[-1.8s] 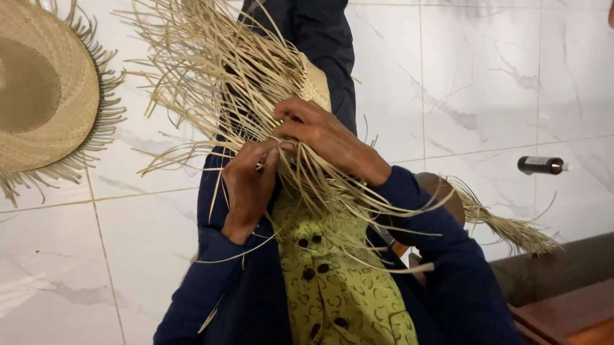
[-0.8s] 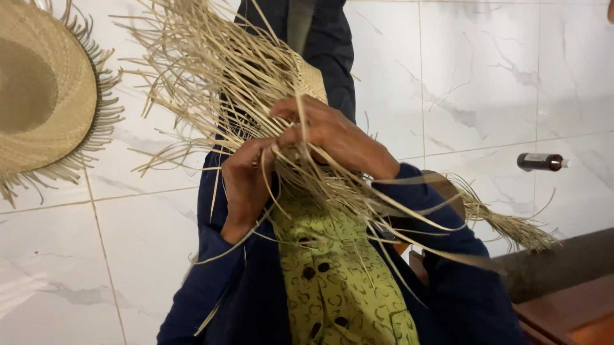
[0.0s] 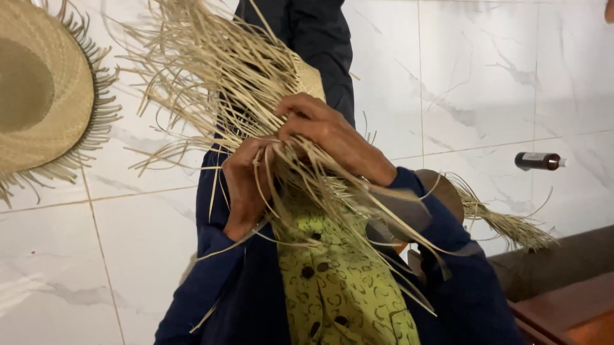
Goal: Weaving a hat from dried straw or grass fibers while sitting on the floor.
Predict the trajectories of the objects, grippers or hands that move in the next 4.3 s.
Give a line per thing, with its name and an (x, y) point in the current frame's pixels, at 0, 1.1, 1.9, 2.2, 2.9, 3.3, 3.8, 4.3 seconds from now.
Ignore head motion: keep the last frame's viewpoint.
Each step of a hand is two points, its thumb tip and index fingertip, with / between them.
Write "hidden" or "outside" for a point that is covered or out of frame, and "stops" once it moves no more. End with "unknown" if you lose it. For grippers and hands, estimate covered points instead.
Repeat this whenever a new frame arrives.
partly woven straw hat with long loose strands: (271, 101) (273, 102) (279, 99) stops
left hand: (274, 140)/(280, 140) (278, 139)/(280, 136) (290, 136)/(294, 130) (288, 138)/(291, 138) (296, 139)/(296, 142) (299, 139)/(305, 154) (296, 139)/(299, 139) (293, 152)/(293, 147)
right hand: (287, 135)/(290, 148) (297, 152)/(288, 148) (306, 140)/(294, 124) (302, 147)/(292, 144) (303, 144)/(299, 146) (287, 141)/(288, 130) (304, 156)/(297, 148) (307, 151)/(303, 150)

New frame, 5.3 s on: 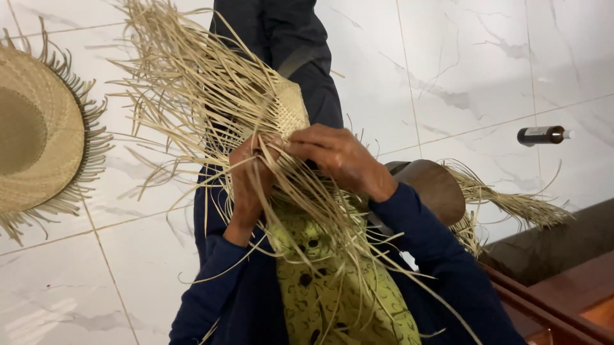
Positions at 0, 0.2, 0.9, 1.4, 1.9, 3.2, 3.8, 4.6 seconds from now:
left hand: (279, 137)/(279, 152) (296, 152)/(295, 149) (286, 143)/(289, 152) (287, 127)/(280, 130) (151, 91)/(169, 101) (255, 119)/(254, 161) (273, 139)/(262, 164) (288, 140)/(285, 127)
right hand: (297, 154)/(289, 151) (281, 135)/(283, 130) (292, 138)/(286, 141) (293, 205)/(288, 211) (315, 172)/(318, 208) (367, 202)/(350, 197) (300, 146)/(283, 141) (288, 182)/(276, 164)

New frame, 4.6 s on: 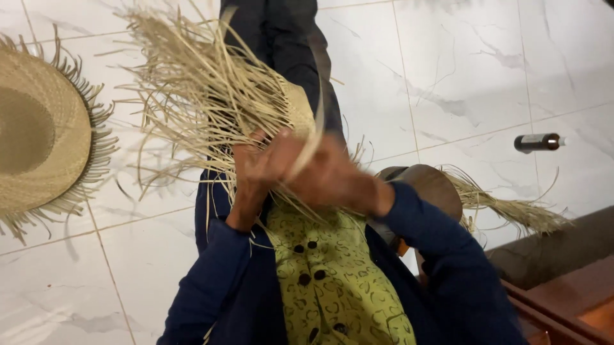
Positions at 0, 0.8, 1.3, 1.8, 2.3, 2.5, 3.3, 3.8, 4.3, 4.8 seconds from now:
partly woven straw hat with long loose strands: (265, 117) (264, 121) (264, 122) (249, 121) (245, 124) (247, 123) (248, 114) (257, 120) (257, 118) (259, 123)
left hand: (287, 145)/(284, 132) (281, 146)/(254, 149) (283, 137)/(275, 143) (246, 186)/(244, 180) (245, 176)/(249, 175) (253, 169)/(254, 167) (259, 154)/(259, 157) (264, 162)/(262, 171) (263, 166)/(268, 178) (264, 165)/(269, 166)
right hand: (285, 183)/(274, 166) (239, 225)/(249, 223) (235, 223)/(246, 221) (233, 220)/(234, 215) (302, 124)/(280, 114) (301, 146)/(269, 144) (246, 148)/(251, 147) (264, 167)/(262, 167) (260, 149)/(261, 146) (278, 171)/(269, 172)

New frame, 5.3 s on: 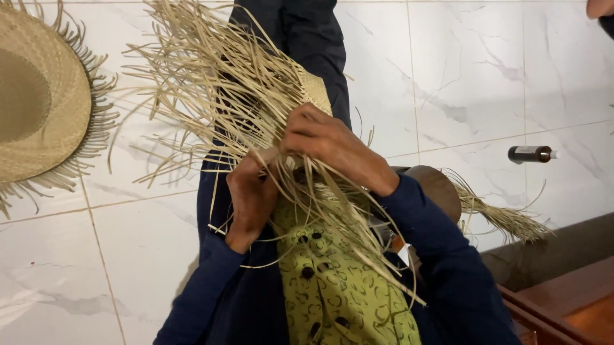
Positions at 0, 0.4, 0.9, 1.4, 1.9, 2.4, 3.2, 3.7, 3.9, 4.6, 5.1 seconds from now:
partly woven straw hat with long loose strands: (275, 110) (277, 111) (279, 111) (280, 111) (278, 111) (282, 111) (287, 109) (286, 108) (286, 108) (289, 108) (293, 111)
left hand: (278, 154)/(283, 151) (276, 151)/(282, 154) (285, 159)/(288, 155) (284, 149)/(287, 156) (280, 146)/(282, 158) (284, 146)/(291, 148) (292, 149)/(299, 146) (295, 149)/(299, 148) (291, 147)/(298, 150) (303, 150)/(305, 145) (311, 156)/(310, 150)
right hand: (282, 152)/(281, 148) (286, 156)/(280, 153) (290, 159)/(288, 151) (293, 161)/(290, 157) (287, 162)/(292, 160) (301, 157)/(297, 154) (308, 156)/(301, 144) (307, 158)/(301, 152) (310, 157)/(304, 159) (307, 151)/(293, 134) (310, 153)/(308, 142)

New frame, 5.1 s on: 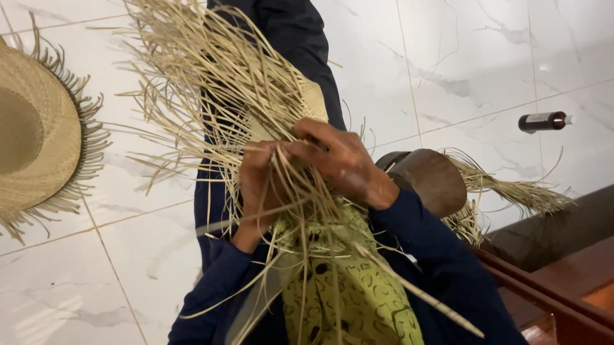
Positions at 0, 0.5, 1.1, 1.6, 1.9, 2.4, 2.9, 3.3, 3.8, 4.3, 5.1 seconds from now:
partly woven straw hat with long loose strands: (272, 110) (269, 110) (270, 111) (267, 113) (269, 111) (267, 111) (269, 110) (267, 110) (269, 111) (264, 116) (255, 115)
left hand: (297, 154)/(295, 148) (286, 149)/(290, 147) (294, 148)/(298, 150) (288, 145)/(290, 144) (294, 146)/(294, 144) (290, 140)/(295, 142) (297, 140)/(301, 142) (290, 141)/(294, 145) (282, 127)/(276, 130) (162, 99)/(197, 105) (251, 126)/(259, 154)
right hand: (293, 152)/(289, 142) (305, 147)/(294, 148) (294, 144)/(285, 139) (306, 157)/(295, 153) (359, 195)/(287, 137) (305, 146)/(297, 145) (304, 136)/(295, 136) (313, 140)/(300, 141) (307, 234)/(281, 221) (345, 171)/(328, 182) (375, 208)/(345, 208)

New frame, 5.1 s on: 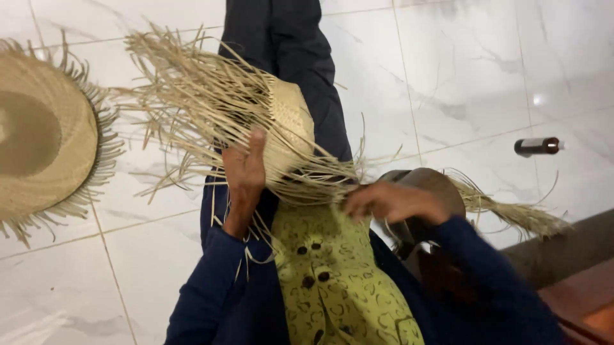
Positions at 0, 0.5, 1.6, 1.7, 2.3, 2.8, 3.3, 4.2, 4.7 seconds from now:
partly woven straw hat with long loose strands: (264, 125) (269, 122) (275, 118) (277, 114) (281, 127) (280, 131) (268, 126) (257, 135) (279, 118)
left hand: (260, 135)/(266, 161) (289, 137)/(278, 140) (294, 133)/(284, 154) (256, 134)/(275, 130) (305, 145)/(287, 148) (303, 142)/(289, 158) (269, 180)/(259, 176) (259, 182)/(260, 184) (272, 168)/(272, 162)
right hand: (378, 216)/(348, 215) (321, 159)/(298, 152) (306, 151)/(299, 143) (261, 166)/(257, 171) (226, 244)/(229, 234) (225, 245)/(231, 240) (228, 238)/(238, 233) (236, 117)/(230, 75) (316, 74)/(314, 63)

